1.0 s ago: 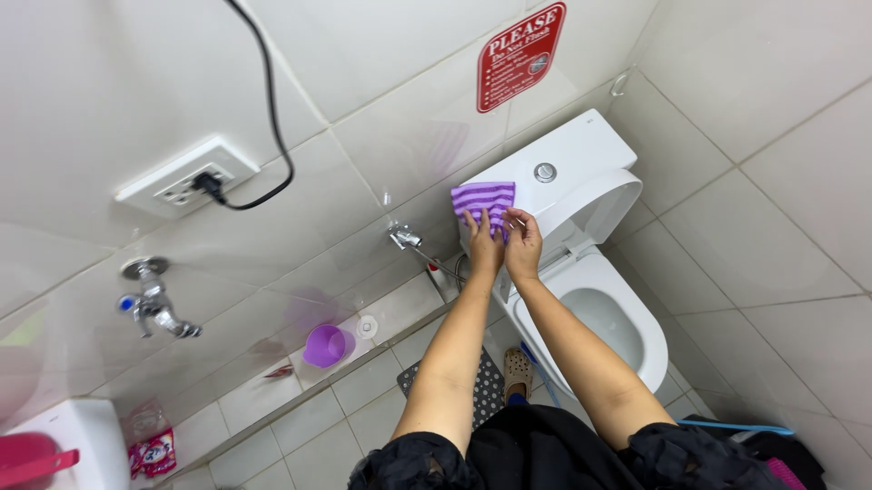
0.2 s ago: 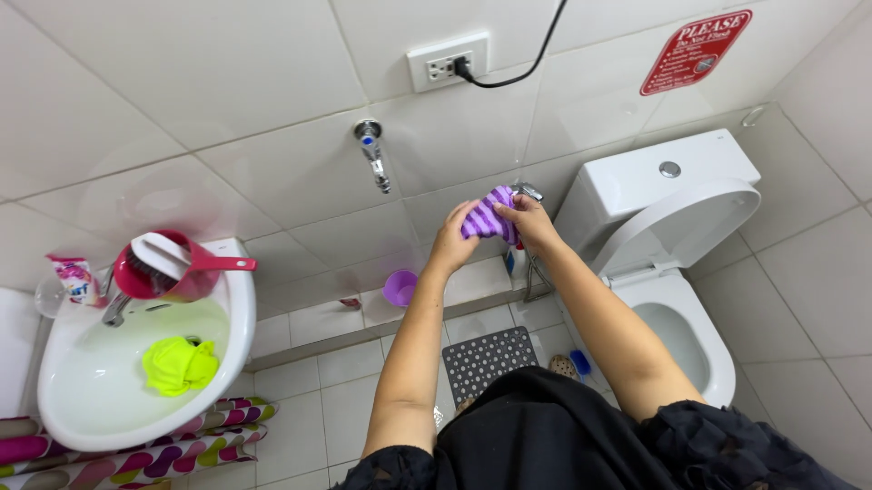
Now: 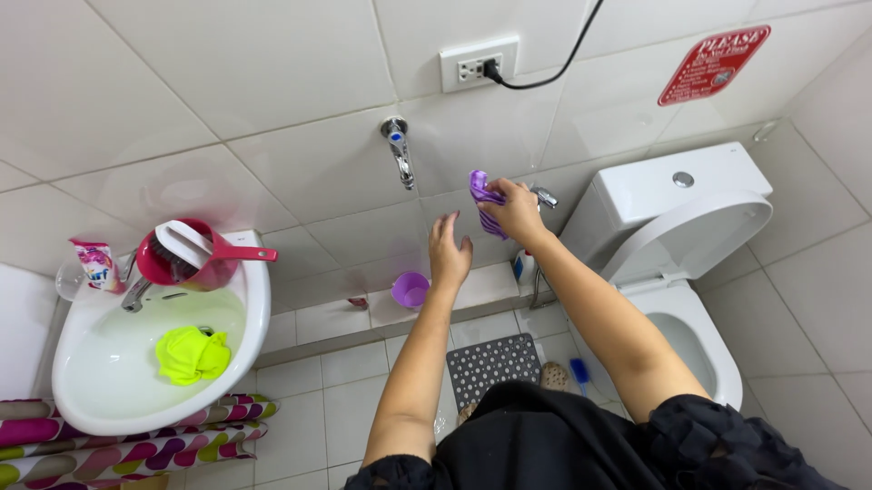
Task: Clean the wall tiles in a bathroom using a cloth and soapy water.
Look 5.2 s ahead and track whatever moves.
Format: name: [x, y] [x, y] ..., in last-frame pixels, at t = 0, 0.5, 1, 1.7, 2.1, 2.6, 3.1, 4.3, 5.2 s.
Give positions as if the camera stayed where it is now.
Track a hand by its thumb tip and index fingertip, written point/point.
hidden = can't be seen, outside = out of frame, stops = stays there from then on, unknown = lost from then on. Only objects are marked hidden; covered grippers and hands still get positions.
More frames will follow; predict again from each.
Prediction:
purple striped cloth: [485, 201] [417, 160] [425, 153] [320, 134] [258, 164] [301, 159] [209, 202] [300, 164] [289, 139]
left hand: [469, 241]/[460, 212] [451, 187]/[438, 167] [435, 168]/[419, 158] [335, 154]/[317, 132] [281, 176]/[249, 161] [330, 184]/[307, 162] [251, 201]/[223, 203] [305, 160]/[294, 161] [290, 155]/[286, 139]
right hand: [480, 203]/[489, 187] [432, 158]/[431, 146] [442, 153]/[425, 142] [354, 148]/[332, 122] [278, 157]/[254, 147] [329, 148]/[315, 124] [225, 195]/[192, 189] [338, 177]/[312, 156] [326, 179]/[304, 139]

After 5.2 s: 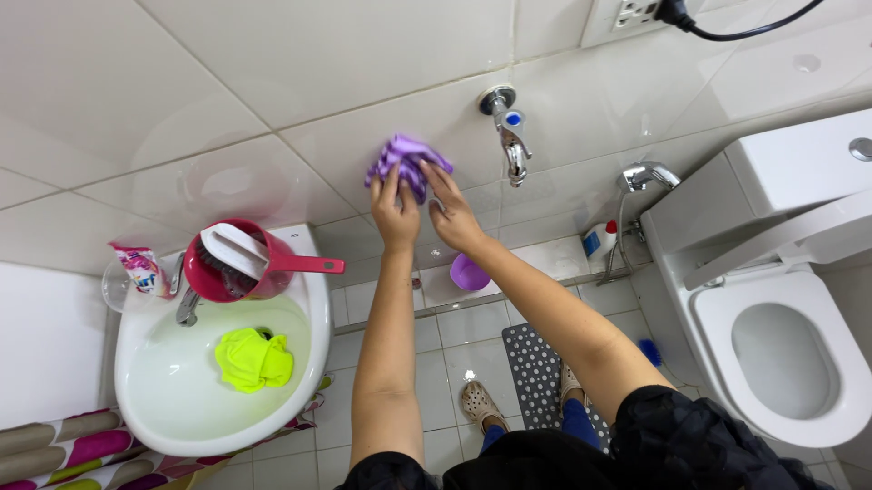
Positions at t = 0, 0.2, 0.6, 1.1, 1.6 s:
purple striped cloth: [407, 163] [476, 142] [515, 157] [635, 156] [772, 112]
left hand: [407, 182]/[404, 164] [469, 174]/[474, 151] [499, 182]/[500, 162] [617, 170]/[625, 157] [755, 131]/[761, 114]
right hand: [442, 205]/[425, 163] [492, 199]/[477, 161] [515, 202]/[503, 168] [637, 193]/[630, 157] [759, 141]/[772, 110]

